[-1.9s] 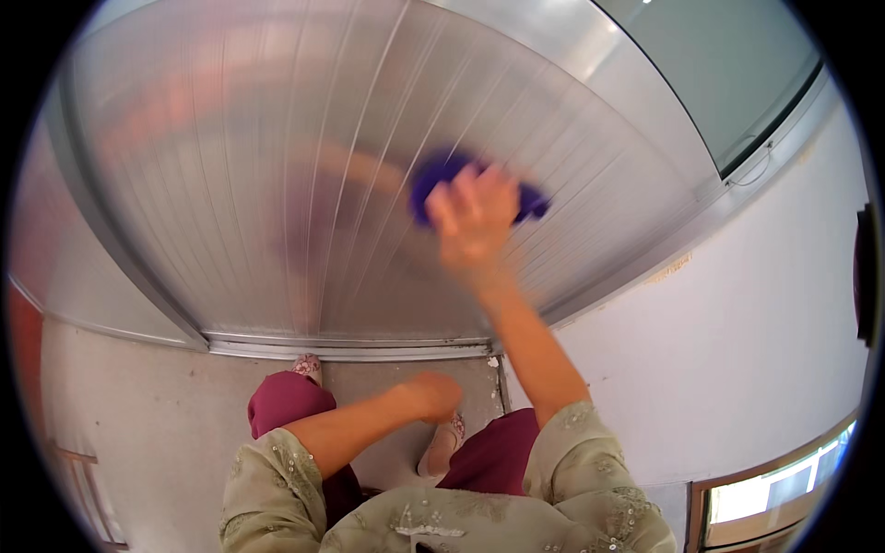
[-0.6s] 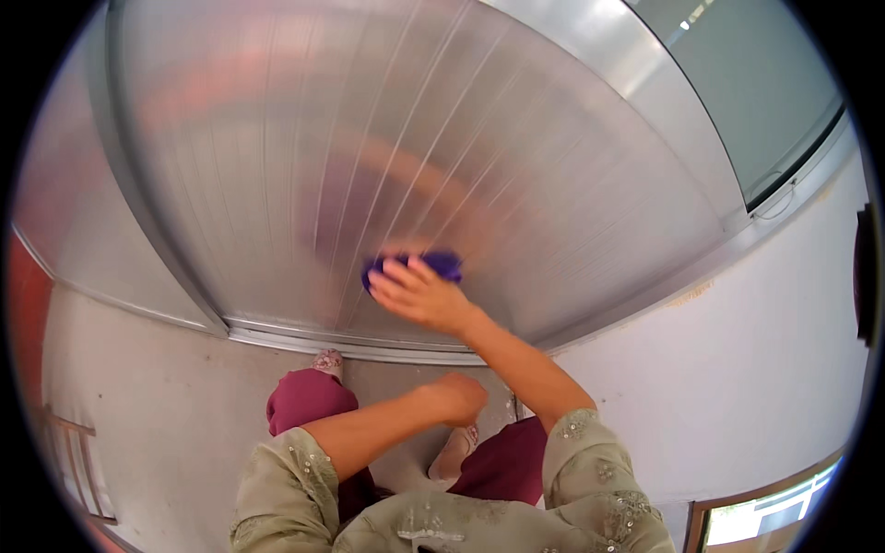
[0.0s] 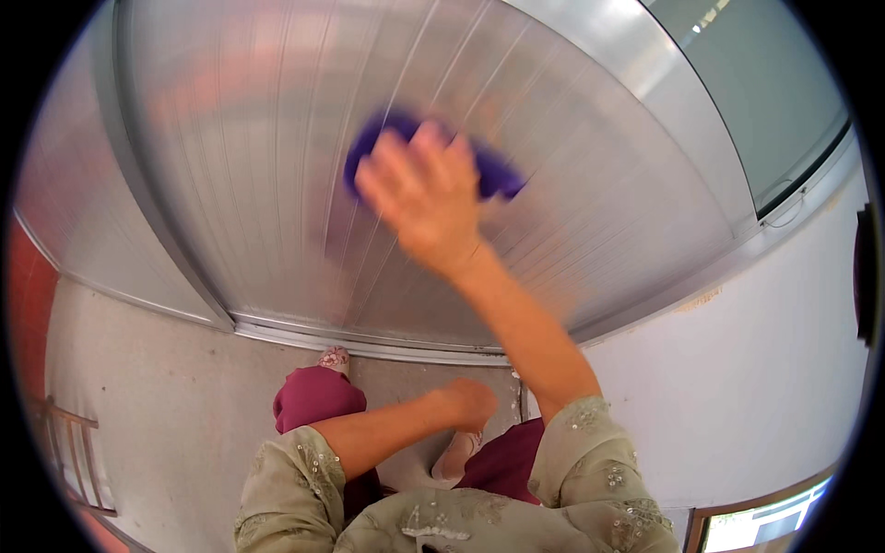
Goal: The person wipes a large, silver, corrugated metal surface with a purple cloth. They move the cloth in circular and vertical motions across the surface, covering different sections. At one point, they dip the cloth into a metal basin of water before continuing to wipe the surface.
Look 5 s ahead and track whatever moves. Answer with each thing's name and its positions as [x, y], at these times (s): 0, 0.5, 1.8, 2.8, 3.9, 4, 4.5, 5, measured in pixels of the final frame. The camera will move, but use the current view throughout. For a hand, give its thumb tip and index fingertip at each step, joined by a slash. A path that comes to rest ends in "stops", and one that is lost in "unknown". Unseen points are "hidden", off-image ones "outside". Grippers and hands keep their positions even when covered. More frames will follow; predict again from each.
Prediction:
purple cloth: [426, 159] [459, 33] outside [336, 252] [397, 263] [332, 182] [221, 190] [154, 55]
left hand: [474, 419]/[473, 415] [476, 422]/[476, 417] [483, 423]/[482, 418] [486, 397]/[499, 385] [392, 256]/[393, 237] [352, 202]/[342, 166] [230, 208]/[218, 182] [184, 60]/[154, 42]
right hand: [387, 197]/[367, 171] [430, 55]/[414, 6] [311, 32]/outside [333, 290]/[312, 282] [433, 321]/[444, 276] [458, 297]/[464, 272] [442, 300]/[443, 282] [443, 306]/[442, 290]

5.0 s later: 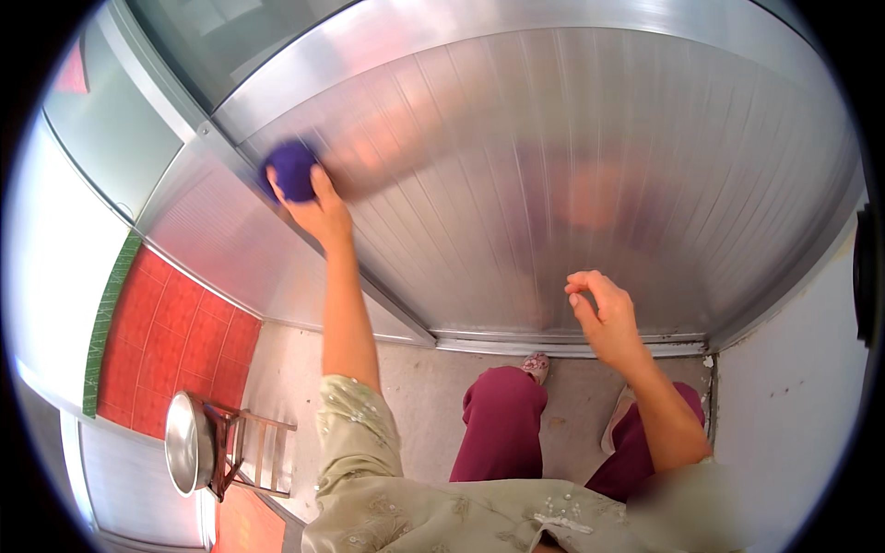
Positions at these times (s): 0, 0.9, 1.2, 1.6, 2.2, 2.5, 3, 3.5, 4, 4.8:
purple cloth: [292, 170] [416, 274] [258, 138] [399, 291] [424, 282] [331, 194] [413, 294] [401, 236] [378, 128] [441, 179]
left hand: [316, 167]/[287, 162] [418, 263]/[407, 259] [291, 134]/[274, 133] [392, 273]/[388, 274] [425, 273]/[409, 275] [350, 191]/[323, 188] [398, 277]/[391, 279] [430, 242]/[395, 232] [419, 150]/[387, 124] [467, 196]/[453, 173]
right hand: [579, 294]/[575, 279] [572, 310]/[566, 299] [572, 317]/[566, 306] [565, 328]/[559, 318] [563, 333]/[557, 322] [577, 331]/[573, 322] [570, 342]/[570, 338] [570, 344]/[570, 336] [572, 346]/[570, 338] [586, 345]/[585, 337]

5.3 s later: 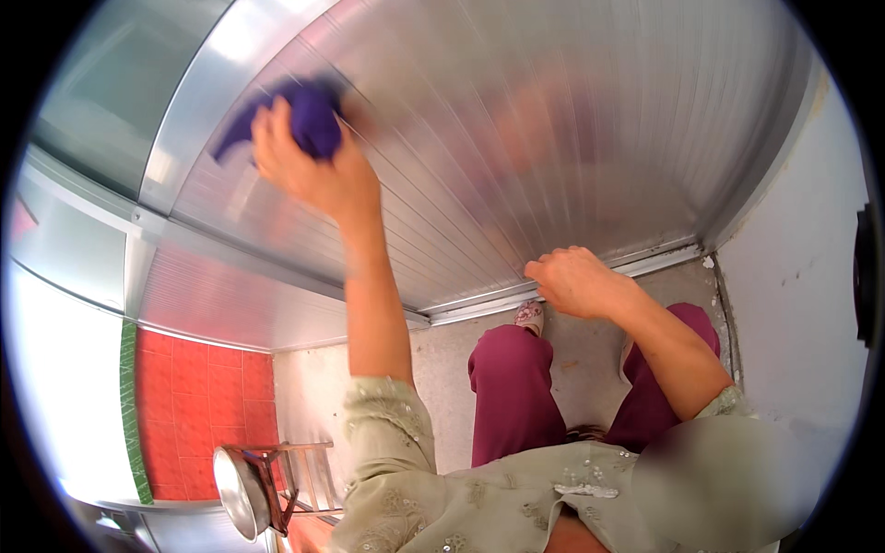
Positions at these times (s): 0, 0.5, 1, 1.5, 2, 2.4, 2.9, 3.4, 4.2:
purple cloth: [290, 120] [457, 238] [466, 222] [193, 189] [243, 149] [234, 135] [177, 173] [323, 8] [221, 106]
left hand: [344, 127]/[303, 111] [464, 246]/[465, 228] [480, 235]/[484, 214] [220, 154]/[198, 176] [278, 144]/[240, 127] [281, 112]/[230, 128] [211, 148]/[171, 153] [365, 49]/outside [255, 114]/[216, 80]

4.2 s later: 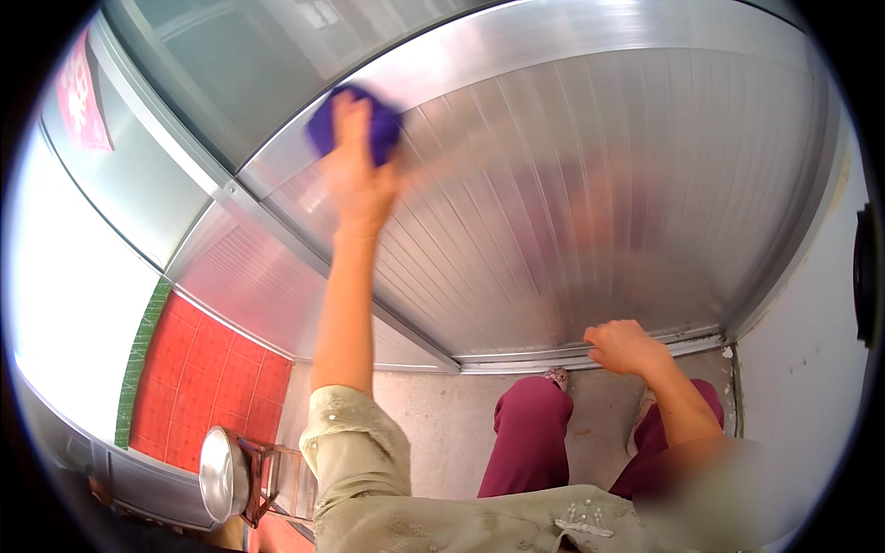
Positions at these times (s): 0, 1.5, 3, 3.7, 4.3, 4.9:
purple cloth: [355, 126] [541, 250] [568, 269] [612, 235] [608, 250] [724, 97]
left hand: [380, 142]/[359, 102] [540, 271]/[556, 247] [563, 282]/[575, 263] [603, 258]/[619, 238] [594, 270]/[616, 251] [730, 124]/[744, 96]
right hand: [594, 353]/[596, 345] [624, 348]/[621, 346] [616, 346]/[618, 340] [624, 357]/[619, 355] [623, 368]/[620, 363] [623, 369]/[619, 365]

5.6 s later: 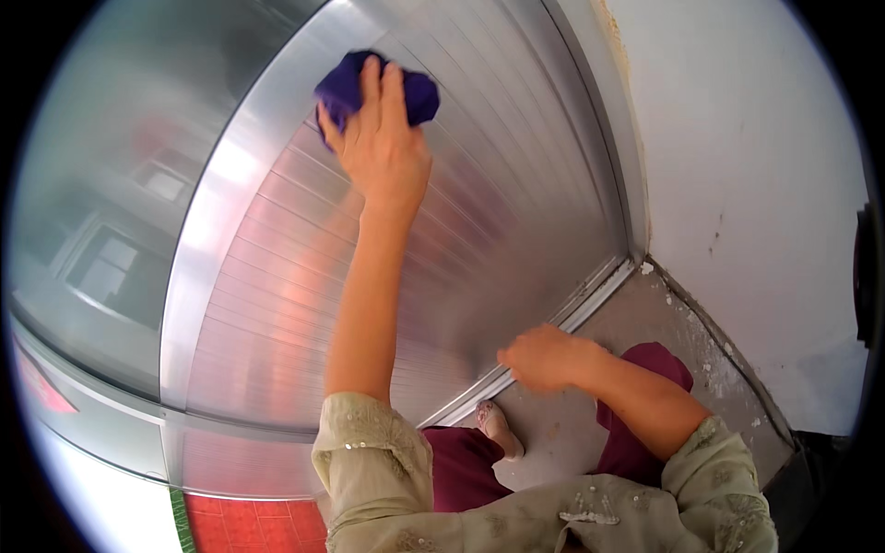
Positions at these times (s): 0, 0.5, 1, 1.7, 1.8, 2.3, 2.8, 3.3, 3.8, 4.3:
purple cloth: [376, 94] [446, 300] [458, 304] [472, 300] [483, 294] [322, 124] [476, 213] [543, 240] [512, 126] [296, 200]
left hand: [392, 130]/[387, 76] [449, 314]/[458, 290] [468, 320]/[475, 299] [439, 305]/[474, 279] [455, 303]/[483, 278] [434, 306]/[456, 292] [423, 303]/[444, 291] [452, 296]/[474, 289] [475, 292]/[496, 287] [484, 285]/[504, 281]
right hand: [529, 370]/[523, 367] [521, 371]/[521, 363] [491, 359]/[491, 350] [476, 307]/[472, 269] [484, 301]/[479, 265] [325, 146]/[334, 104] [461, 210]/[484, 194] [530, 220]/[550, 208] [491, 117]/[520, 98] [320, 230]/[295, 216]

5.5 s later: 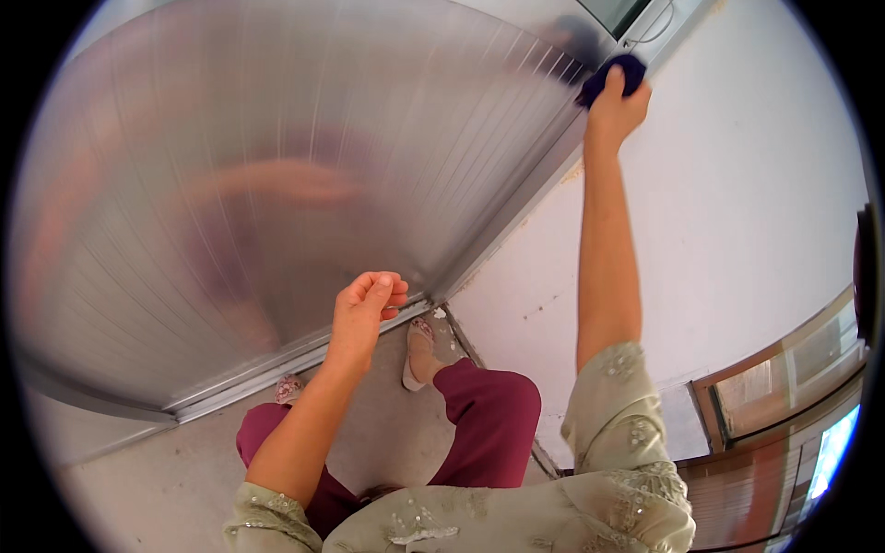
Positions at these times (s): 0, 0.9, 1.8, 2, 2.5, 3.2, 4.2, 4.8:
purple cloth: [613, 79] [590, 62] [515, 157] [544, 98] [424, 266] [423, 268] [417, 188] [366, 292]
left hand: [388, 275]/[403, 280] [407, 288]/[422, 296] [409, 304]/[424, 310] [421, 303]/[431, 307] [412, 309]/[419, 314] [431, 344]/[429, 336] [420, 333]/[418, 319] [395, 315]/[398, 312]
right hand: [613, 72]/[622, 73] [593, 61]/[603, 57] [527, 145]/[528, 140] [538, 104]/[564, 90] [434, 251]/[438, 240] [435, 256]/[449, 251] [428, 175]/[450, 169] [373, 283]/[390, 273]

